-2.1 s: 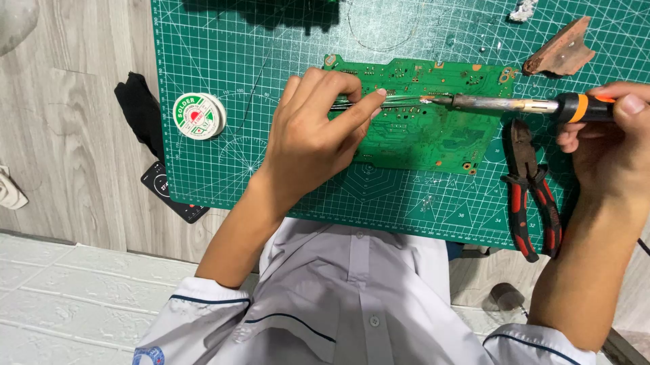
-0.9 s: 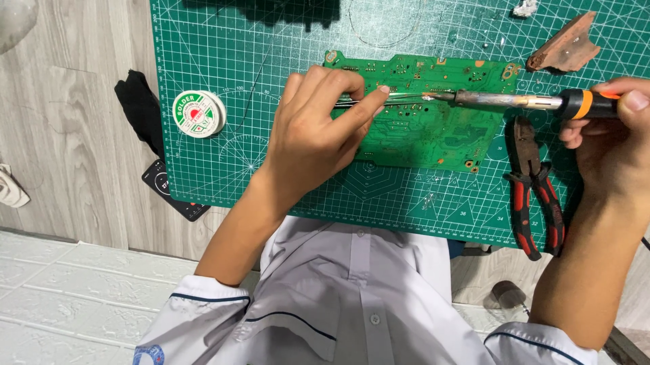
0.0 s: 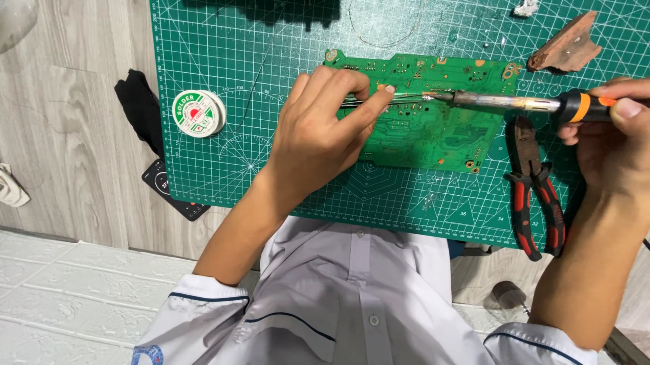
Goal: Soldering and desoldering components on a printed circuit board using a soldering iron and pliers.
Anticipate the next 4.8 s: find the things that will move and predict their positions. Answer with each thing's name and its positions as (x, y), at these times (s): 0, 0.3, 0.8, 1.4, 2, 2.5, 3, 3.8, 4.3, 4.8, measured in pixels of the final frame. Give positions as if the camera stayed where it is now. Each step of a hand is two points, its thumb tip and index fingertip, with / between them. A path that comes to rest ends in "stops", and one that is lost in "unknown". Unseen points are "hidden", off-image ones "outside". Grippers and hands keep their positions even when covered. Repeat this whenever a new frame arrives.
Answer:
left hand: (371, 109)/(391, 91) (372, 109)/(390, 92) (372, 107)/(391, 91) (373, 107)/(390, 90) (374, 107)/(389, 90) (373, 108)/(389, 91) (370, 110)/(385, 93) (371, 111)/(383, 93) (370, 112)/(382, 95) (370, 109)/(378, 96)

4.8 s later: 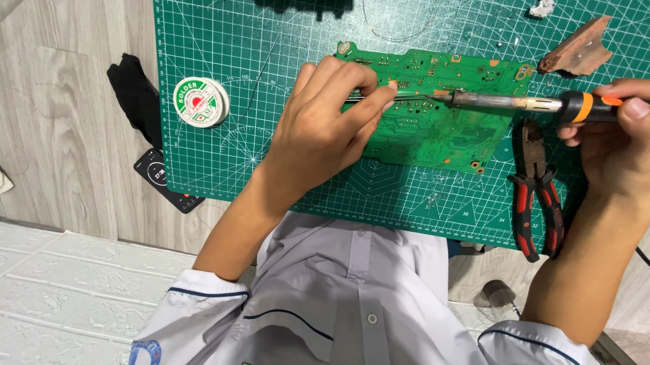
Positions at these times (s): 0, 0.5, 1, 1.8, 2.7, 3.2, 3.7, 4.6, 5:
soldering iron with black and orange handle: (569, 105) (574, 106) (575, 105) (582, 110) (580, 110) (581, 109) (575, 111) outside outside
metal tweezers: (384, 97) (383, 97) (386, 101) (393, 113) (406, 115) (401, 114) (394, 118) (387, 94) (385, 93)
left hand: (384, 102)/(396, 89) (382, 103)/(396, 89) (387, 100)/(396, 87) (387, 113)/(399, 97) (394, 121)/(407, 109) (392, 119)/(404, 111) (386, 120)/(396, 113) (379, 110)/(399, 84) (374, 109)/(395, 82)
right hand: (632, 105)/(608, 91) (639, 107)/(616, 92) (647, 103)/(615, 89) outside/(624, 94) outside/(624, 93) outside/(626, 94) outside/(618, 98) outside unknown

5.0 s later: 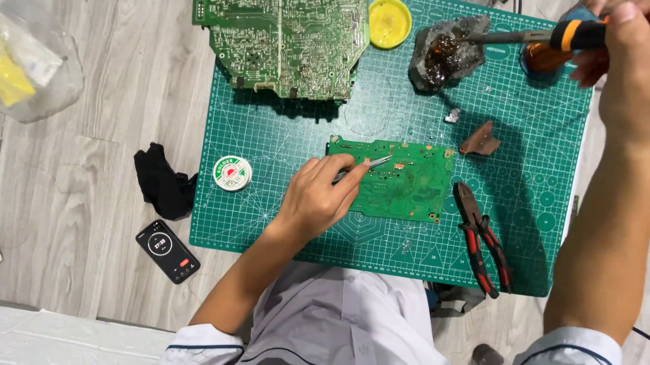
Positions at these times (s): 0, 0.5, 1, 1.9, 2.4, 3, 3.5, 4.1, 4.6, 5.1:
soldering iron with black and orange handle: (560, 35) (540, 28) (524, 31) (523, 35) (559, 42) (596, 50) (589, 62) (537, 171) (498, 186) (488, 186)
left hand: (355, 179)/(367, 161) (354, 174)/(364, 159) (355, 172)/(364, 159) (353, 173)/(362, 161) (348, 166)/(358, 160) (351, 170)/(360, 159) (350, 172)/(358, 160) (349, 174)/(362, 161) (366, 179)/(377, 165) (370, 179)/(379, 167)
right hand: (631, 14)/(597, 14) (597, 4)/(569, 17) (572, 4)/(552, 34) (569, 11)/(555, 28) unknown

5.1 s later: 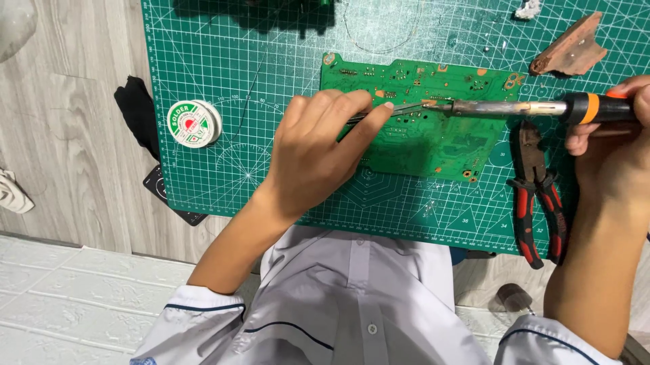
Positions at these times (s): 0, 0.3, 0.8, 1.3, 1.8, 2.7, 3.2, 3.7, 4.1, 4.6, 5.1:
soldering iron with black and orange handle: (573, 108) (572, 107) (569, 108) (567, 107) (566, 108) (574, 116) (565, 113) (562, 111) (561, 111) (558, 113) (555, 113)
right hand: outside/(626, 94) outside/(623, 94) (643, 98)/(619, 96) (646, 98)/(612, 94) (641, 97)/(614, 94) (649, 108)/(622, 105) (643, 102)/(611, 101) (639, 102)/(607, 102) (641, 104)/(608, 102) (633, 106)/(604, 102) (628, 106)/(603, 103)

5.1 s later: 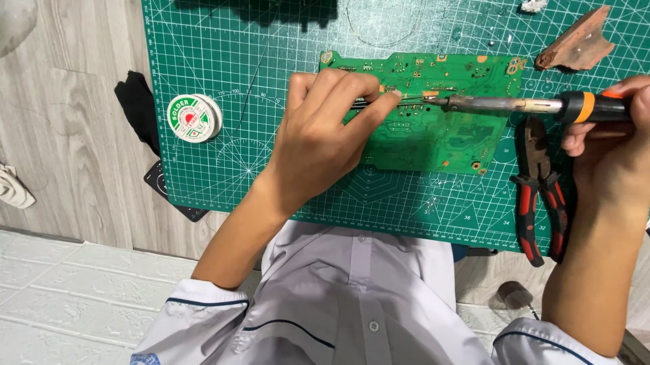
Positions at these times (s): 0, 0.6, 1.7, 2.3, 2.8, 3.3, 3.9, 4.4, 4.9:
soldering iron with black and orange handle: (569, 106) (572, 106) (567, 106) (578, 107) (587, 106) (593, 106) (594, 108) (592, 107) outside
metal tweezers: (385, 101) (388, 102) (385, 102) (383, 103) (382, 103) (383, 102) (381, 101) (384, 100) (377, 90)
left hand: (379, 112)/(398, 91) (380, 108)/(398, 92) (376, 108)/(391, 92) (373, 109)/(386, 94) (372, 109)/(384, 93) (373, 106)/(387, 93) (371, 108)/(387, 93) (376, 106)/(392, 92) (371, 101)/(386, 82)
right hand: (648, 98)/(620, 95) outside/(623, 94) (642, 102)/(615, 94) outside/(620, 96) outside/(626, 97) outside/(633, 96) outside/(636, 99) outside/(636, 101) outside

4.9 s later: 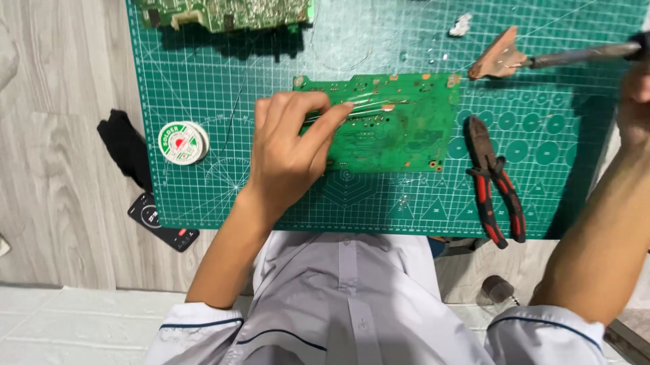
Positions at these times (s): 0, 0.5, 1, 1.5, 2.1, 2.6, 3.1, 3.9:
soldering iron with black and orange handle: (635, 48) (592, 28) (583, 45) stops
metal tweezers: (343, 111) (310, 106) (258, 118) (264, 124) stops
small green circuit board: (377, 123) (377, 123) (377, 123) (379, 128) (381, 165) (382, 174) (381, 175) (377, 177)
red and black cutting pliers: (491, 174) (491, 174) (491, 174) (511, 185) (480, 185) (463, 179) (462, 177) (468, 185)
left hand: (338, 119)/(347, 102) (322, 116)/(327, 93) (251, 142)/(255, 117) (356, 177)/(352, 80) (335, 198)/(363, 108) (328, 208)/(367, 122) stops
right hand: outside outside/(618, 32) (552, 159)/(567, 171) (504, 213)/(518, 199) (489, 199)/(491, 181) (471, 199)/(470, 172) (478, 198)/(478, 171) (487, 201)/(484, 181)

